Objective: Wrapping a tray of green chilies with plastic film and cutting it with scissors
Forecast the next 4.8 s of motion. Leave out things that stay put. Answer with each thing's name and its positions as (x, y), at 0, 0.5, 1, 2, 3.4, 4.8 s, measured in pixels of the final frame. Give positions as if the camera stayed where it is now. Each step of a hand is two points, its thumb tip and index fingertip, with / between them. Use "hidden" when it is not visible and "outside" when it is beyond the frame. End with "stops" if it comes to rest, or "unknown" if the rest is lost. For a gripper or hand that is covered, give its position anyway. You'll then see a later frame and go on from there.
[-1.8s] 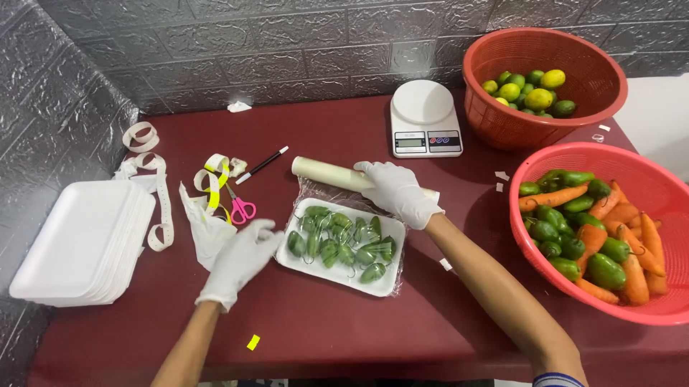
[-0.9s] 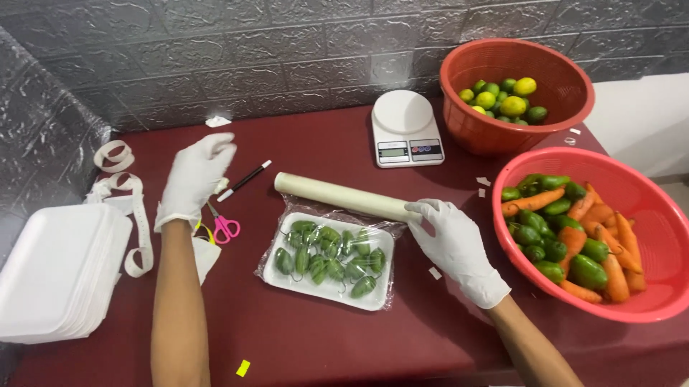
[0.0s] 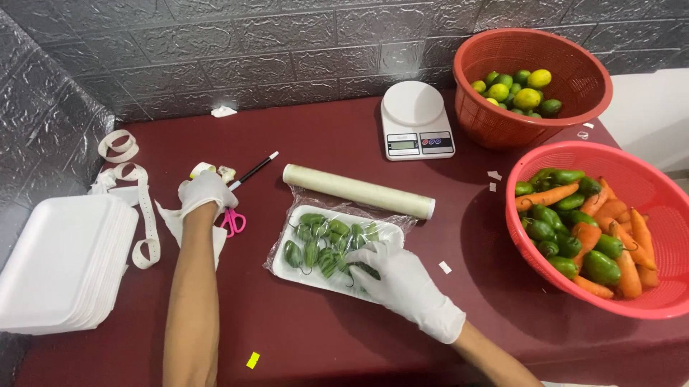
pink-handled scissors: (230, 217) (315, 238) (366, 234) (453, 223) (415, 198) (359, 192)
left hand: (237, 205)/(225, 200) (317, 224)/(331, 208) (368, 219)/(369, 203) (341, 189)/(352, 181) (318, 187)/(350, 169) (308, 162)/(320, 142)
right hand: (353, 272)/(349, 262) (326, 257)/(317, 229) (362, 258)/(365, 224) (466, 229)/(459, 216) (431, 223)/(406, 203) (380, 188)/(370, 199)

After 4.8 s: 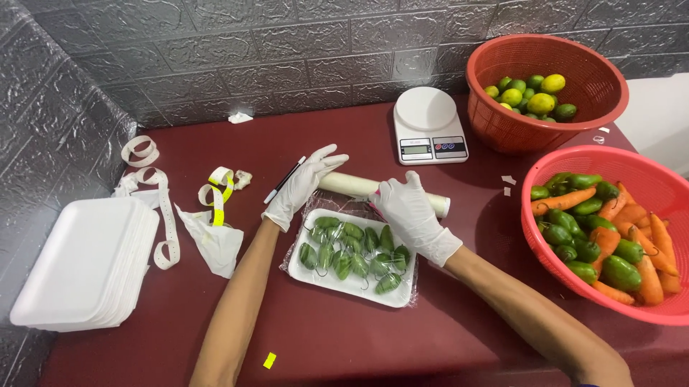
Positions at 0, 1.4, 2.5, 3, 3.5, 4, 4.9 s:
roll of plastic film: (371, 190) (382, 193) (359, 171) stops
pink-handled scissors: (375, 196) (320, 184) (466, 224) (471, 228) (478, 233) stops
left hand: (324, 166)/(335, 147) (314, 158)/(333, 146) (327, 176)/(327, 159) (381, 213)/(380, 211) (380, 218)/(381, 217) (385, 225)/(384, 225) (377, 218)/(379, 210)
right hand: (395, 192)/(385, 202) (337, 193)/(334, 191) (448, 225)/(449, 222) (416, 216)/(411, 205) (408, 222)/(405, 216) (408, 221)/(404, 220) (388, 225)/(389, 213)

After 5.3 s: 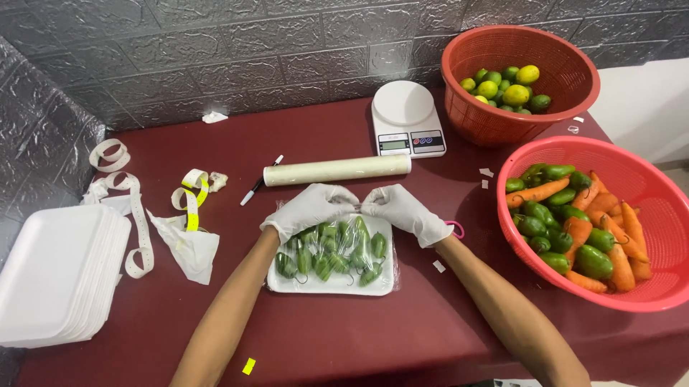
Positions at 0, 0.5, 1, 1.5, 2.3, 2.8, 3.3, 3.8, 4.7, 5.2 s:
white tray of green chilies with plastic film: (331, 253) (331, 257) (340, 254) (340, 257) (344, 255) (322, 271) (319, 267) (319, 265) (346, 265) (351, 265)
left hand: (356, 213)/(358, 204) (351, 215)/(348, 215) (351, 208)/(348, 207) (360, 213)/(357, 211) (351, 202)/(349, 203) (360, 206)/(359, 205) (354, 206)/(353, 204) (354, 204)/(352, 202) (351, 221)/(350, 217) (357, 225)/(352, 223)
right hand: (362, 212)/(362, 210) (377, 222)/(376, 207) (371, 210)/(374, 203) (376, 205)/(383, 203) (379, 209)/(384, 206) (357, 218)/(361, 212) (367, 242)/(367, 234) (384, 262)/(383, 248) (374, 216)/(380, 217) (384, 233)/(387, 231)

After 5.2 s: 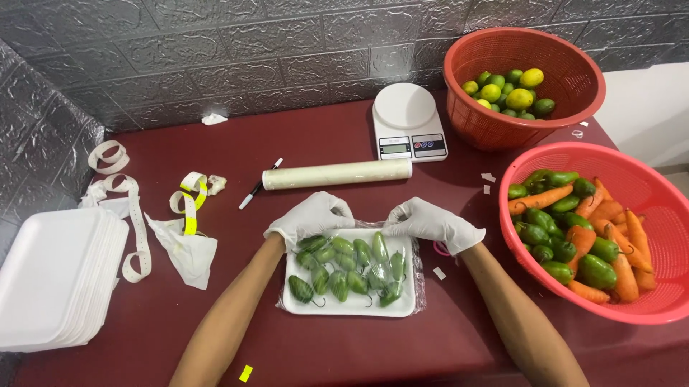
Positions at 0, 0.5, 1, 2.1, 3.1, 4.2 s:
white tray of green chilies with plastic film: (349, 271) (359, 275) (369, 288) (379, 302) (385, 297) (389, 296)
left hand: (354, 231)/(349, 228) (349, 233)/(345, 229) (350, 230)/(348, 221) (370, 221)/(360, 202) (361, 228)/(360, 228) (367, 223)/(362, 196)
right hand: (382, 239)/(385, 237) (377, 244)/(379, 241) (375, 247)/(375, 243) (358, 227)/(359, 224) (368, 220)/(370, 222) (365, 227)/(365, 223)

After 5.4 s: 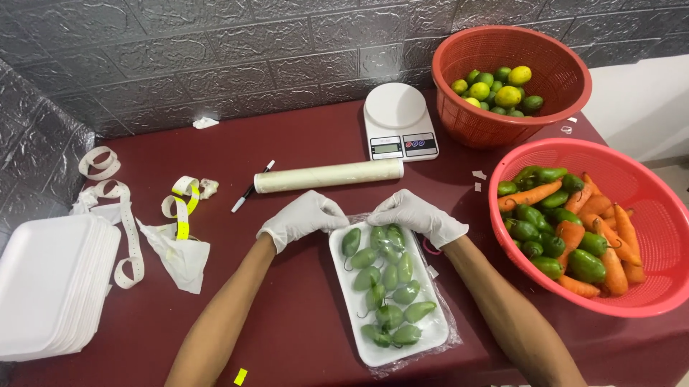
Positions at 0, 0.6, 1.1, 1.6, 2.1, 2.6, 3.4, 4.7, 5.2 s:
white tray of green chilies with plastic film: (388, 290) (369, 274) (355, 275) (350, 280) (350, 280) (348, 280) (346, 282) (332, 271) (340, 274)
left hand: (349, 230)/(347, 225) (338, 214)/(334, 197) (340, 214)/(340, 199) (338, 222)/(340, 203) (334, 216)/(337, 202) (332, 222)/(332, 211) (330, 221)/(329, 203) (301, 202)/(298, 191) (289, 229)/(270, 234)
right hand: (367, 225)/(365, 220) (367, 213)/(367, 207) (361, 209)/(364, 206) (370, 200)/(371, 201) (371, 206)/(375, 209) (375, 232)/(375, 213) (371, 204)/(376, 193) (380, 258)/(378, 250) (371, 206)/(369, 209)

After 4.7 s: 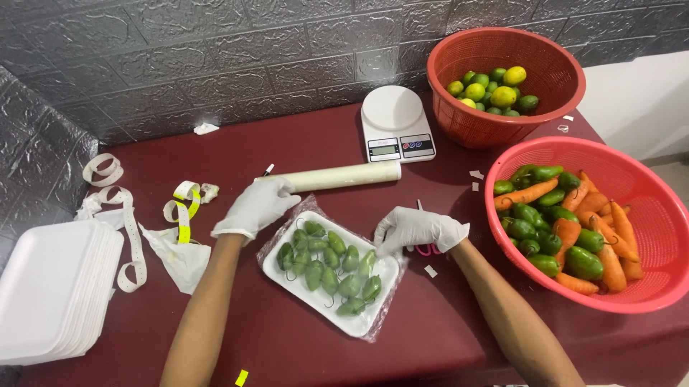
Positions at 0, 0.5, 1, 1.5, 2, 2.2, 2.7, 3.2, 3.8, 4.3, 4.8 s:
white tray of green chilies with plastic film: (331, 272) (338, 275) (339, 276) (347, 262) (333, 288) (326, 291) (333, 274) (324, 211) (308, 222) (304, 251) (304, 248)
left hand: (299, 204)/(296, 193) (287, 231)/(269, 236) (285, 255)/(280, 258) (307, 233)/(306, 219) (338, 233)/(355, 223) (337, 237)/(351, 230) (294, 224)/(308, 250) (256, 191)/(265, 192) (318, 241)/(313, 197) (297, 217)/(296, 193) (330, 210)/(340, 183)
right hand: (378, 258)/(376, 251) (368, 207)/(367, 210) (369, 201)/(360, 183) (370, 191)/(363, 181) (368, 185)/(359, 206) (350, 221)/(352, 228) (358, 217)/(360, 216) (373, 190)/(377, 195) (354, 200)/(360, 206) (347, 215)/(352, 219) (347, 215)/(351, 218)

